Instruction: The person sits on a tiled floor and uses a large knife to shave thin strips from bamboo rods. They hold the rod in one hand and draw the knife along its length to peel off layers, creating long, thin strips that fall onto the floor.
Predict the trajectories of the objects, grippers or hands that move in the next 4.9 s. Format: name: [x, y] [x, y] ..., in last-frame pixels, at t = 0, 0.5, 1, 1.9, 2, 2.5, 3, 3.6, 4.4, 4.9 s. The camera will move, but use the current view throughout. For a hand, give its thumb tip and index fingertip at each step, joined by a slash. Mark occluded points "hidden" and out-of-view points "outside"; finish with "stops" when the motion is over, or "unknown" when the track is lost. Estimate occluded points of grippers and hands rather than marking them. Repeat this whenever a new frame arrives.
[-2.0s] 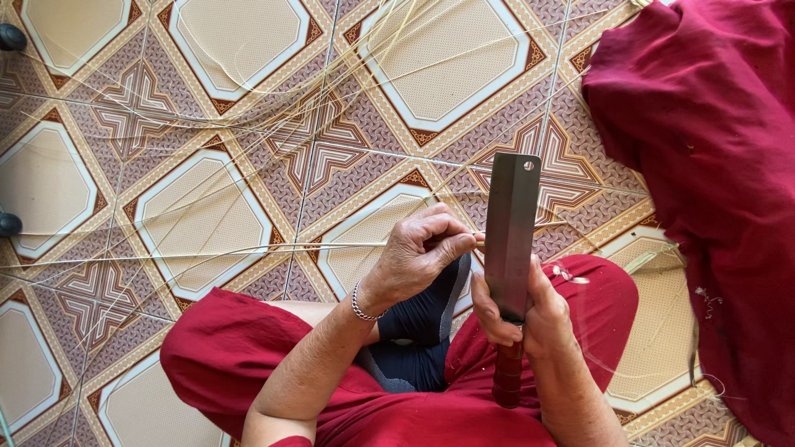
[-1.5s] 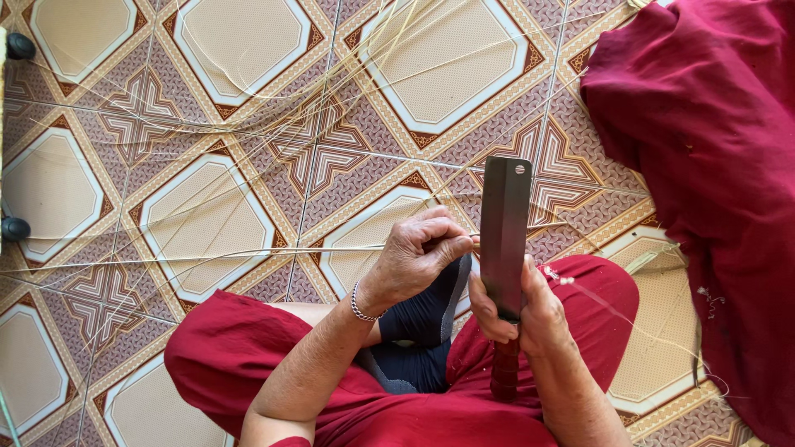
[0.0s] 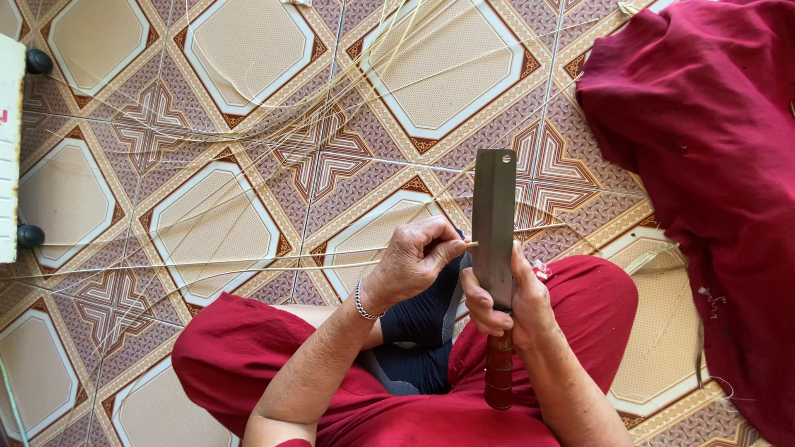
large knife with wooden handle: [496, 267] [489, 262] [502, 259] [500, 251] [504, 253] [500, 248] [512, 245] [531, 230] [651, 191] [676, 197]
long thin bamboo strip: [373, 251] [374, 249] [372, 249] [383, 252] [385, 241] [397, 230] [397, 237] [462, 221] [427, 204] [431, 231]
left hand: [465, 245]/[456, 247] [464, 244]/[456, 248] [465, 245]/[462, 247] [475, 240]/[471, 242] [474, 241]/[458, 218] [484, 258]/[493, 230] [478, 231]/[475, 224] [430, 228]/[438, 222] [220, 243]/[213, 234] [203, 243]/[190, 237]
right hand: [524, 242]/[467, 249] [518, 238]/[468, 249] [532, 238]/[471, 245] [526, 226]/[479, 241] [531, 233]/[485, 242] [522, 226]/[493, 241] [535, 219]/[501, 233] [558, 201]/[519, 216] [693, 166]/[639, 178] [712, 193]/[627, 162]

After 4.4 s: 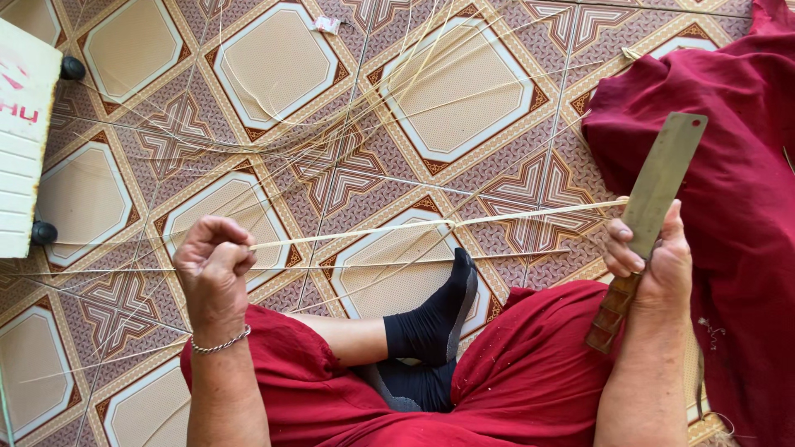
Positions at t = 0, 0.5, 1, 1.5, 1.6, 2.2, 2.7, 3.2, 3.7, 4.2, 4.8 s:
large knife with wooden handle: [646, 223] [672, 225] [476, 265] [467, 245] [463, 243] [529, 221] [633, 202] [716, 199] [467, 253] [442, 256] [472, 241]
long thin bamboo strip: [441, 222] [450, 243] [452, 232] [473, 229] [473, 224] [459, 215] [440, 213] stops
left hand: [241, 247]/[237, 237] [230, 243]/[221, 235] [309, 211]/[302, 206] [427, 248]/[415, 166] [484, 254]/[458, 192] [356, 204]/[375, 209] [202, 238]/[222, 234] [120, 263]/[135, 258] [205, 218]/[224, 214] [376, 236]/[342, 180] [376, 208]/[385, 208]
right hand: [684, 202]/[635, 211] [704, 223]/[628, 192] [493, 235]/[456, 243] [477, 220]/[448, 226] [476, 214]/[453, 224] [557, 190]/[515, 206] [678, 179]/[610, 198] [772, 187]/[689, 193] [482, 221]/[445, 227] [449, 227]/[428, 232] [486, 210]/[462, 221]

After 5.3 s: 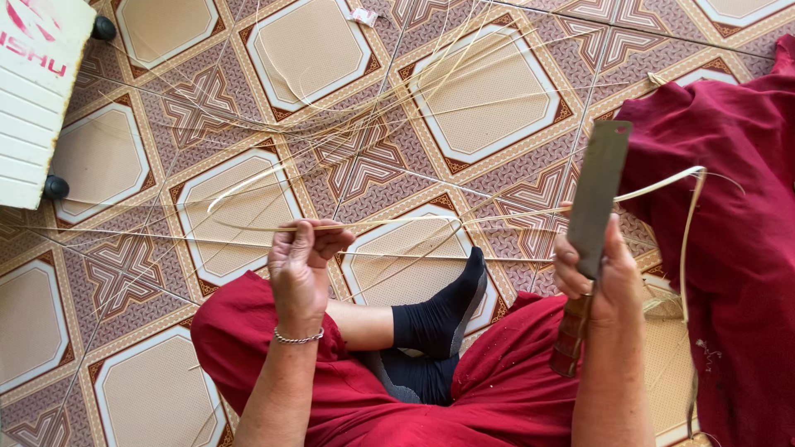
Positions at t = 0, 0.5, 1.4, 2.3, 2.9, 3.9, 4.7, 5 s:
large knife with wooden handle: [588, 240] [646, 234] [433, 273] [482, 272] [477, 269] [582, 250] [463, 282] [449, 281]
long thin bamboo strip: [462, 222] [463, 223] [428, 236] [471, 234] [464, 243] [460, 240] [441, 247] [436, 243]
left hand: [302, 224]/[318, 226] [234, 246]/[246, 245] [291, 223]/[307, 220] [477, 237]/[468, 226] [434, 235]/[442, 239] [294, 244]/[300, 248] [336, 238]/[341, 238] [333, 237]/[348, 229]
right hand: [619, 213]/[567, 211] [685, 210]/[631, 208] [440, 239]/[409, 246] [492, 246]/[472, 250] [493, 242]/[466, 269] [605, 224]/[570, 227] [472, 250]/[446, 262] [451, 256]/[432, 260]

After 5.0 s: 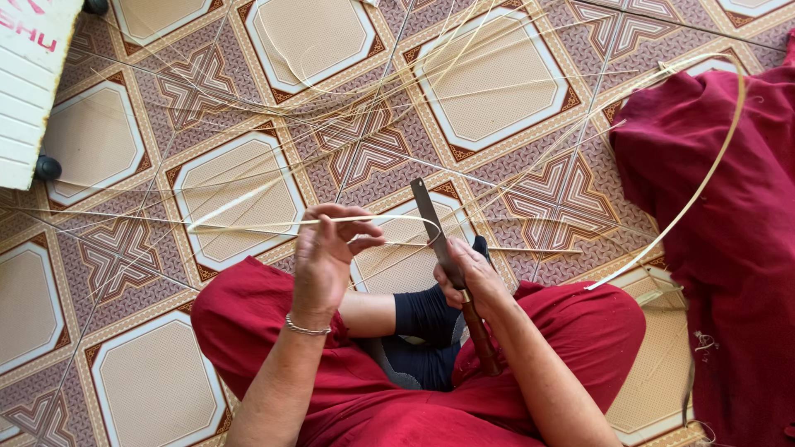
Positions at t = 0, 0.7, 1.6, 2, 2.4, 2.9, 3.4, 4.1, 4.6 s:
large knife with wooden handle: [450, 267] [497, 250] [454, 276] [469, 273] [485, 261] [465, 267] [458, 254] [462, 277] [515, 261]
long thin bamboo strip: [437, 228] [444, 236] [426, 234] [438, 231] [457, 231] [454, 228] [525, 152] [588, 22] [361, 122]
left hand: [331, 222]/[347, 214] [384, 228]/[398, 236] [370, 215]/[394, 226] [377, 213]/[398, 221] [374, 210]/[396, 216] [432, 209]/[446, 191] [508, 157]/[501, 181] outside/[563, 39] [348, 128]/[342, 137]
right hand: [452, 241]/[432, 245] [510, 220]/[486, 227] [465, 245]/[434, 252] [485, 243]/[446, 245] [502, 233]/[463, 225] [472, 235]/[444, 253] [462, 214]/[450, 258] [457, 246]/[450, 280] [520, 240]/[506, 244]

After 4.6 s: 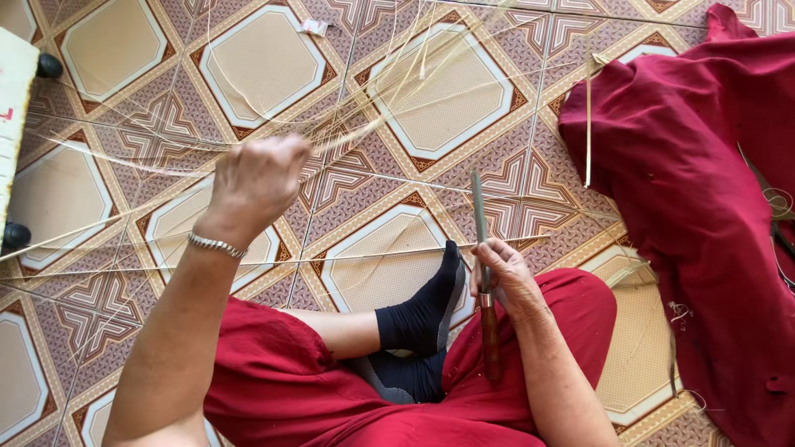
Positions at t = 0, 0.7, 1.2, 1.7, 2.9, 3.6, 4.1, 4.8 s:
large knife with wooden handle: [483, 267] [514, 265] [544, 268] [544, 257] [432, 244] [452, 234] [484, 219] [587, 189]
long thin bamboo strip: [317, 147] [231, 231] [228, 227] [434, 271] [436, 188] [450, 193] [449, 203] [484, 192]
left hand: [303, 153]/[300, 163] [214, 243]/[223, 236] [198, 226]/[221, 207] [427, 213]/[413, 192] [400, 225]/[409, 217] [402, 235]/[406, 228] [396, 240]/[395, 239] [378, 236]/[377, 234]
right hand: [485, 246]/[473, 251] [518, 243]/[510, 231] [555, 246]/[552, 229] [556, 235]/[537, 218] [430, 237]/[423, 202] [449, 224]/[451, 195] [485, 208]/[488, 183] [600, 177]/[609, 150]

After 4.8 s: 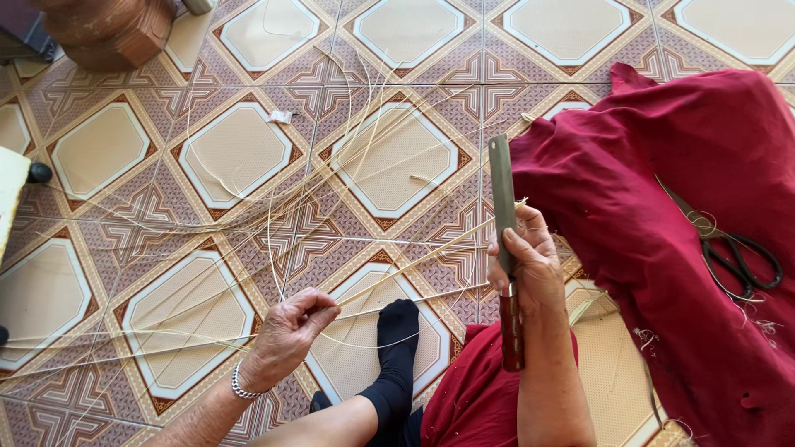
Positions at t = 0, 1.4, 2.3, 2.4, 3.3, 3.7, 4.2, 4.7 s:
large knife with wooden handle: [506, 242] [411, 285] [508, 237] [511, 237] [446, 260] [506, 244] [381, 319] [420, 284]
long thin bamboo strip: [422, 258] [378, 279] [413, 265] [412, 266] [391, 257] [408, 245] [382, 268] [386, 275]
left hand: [335, 314]/[335, 312] [348, 309]/[349, 306] [342, 314]/[343, 312] [344, 311]/[344, 310] [346, 303]/[345, 299] [332, 301]/[329, 301] [341, 308]/[345, 321] [336, 313]/[339, 326]
right hand: [512, 231]/[514, 208] [412, 273]/[402, 265] [516, 219]/[502, 200] [518, 220]/[505, 201] [441, 245]/[437, 226] [510, 221]/[498, 206] [376, 304]/[365, 289] [418, 266]/[414, 259]

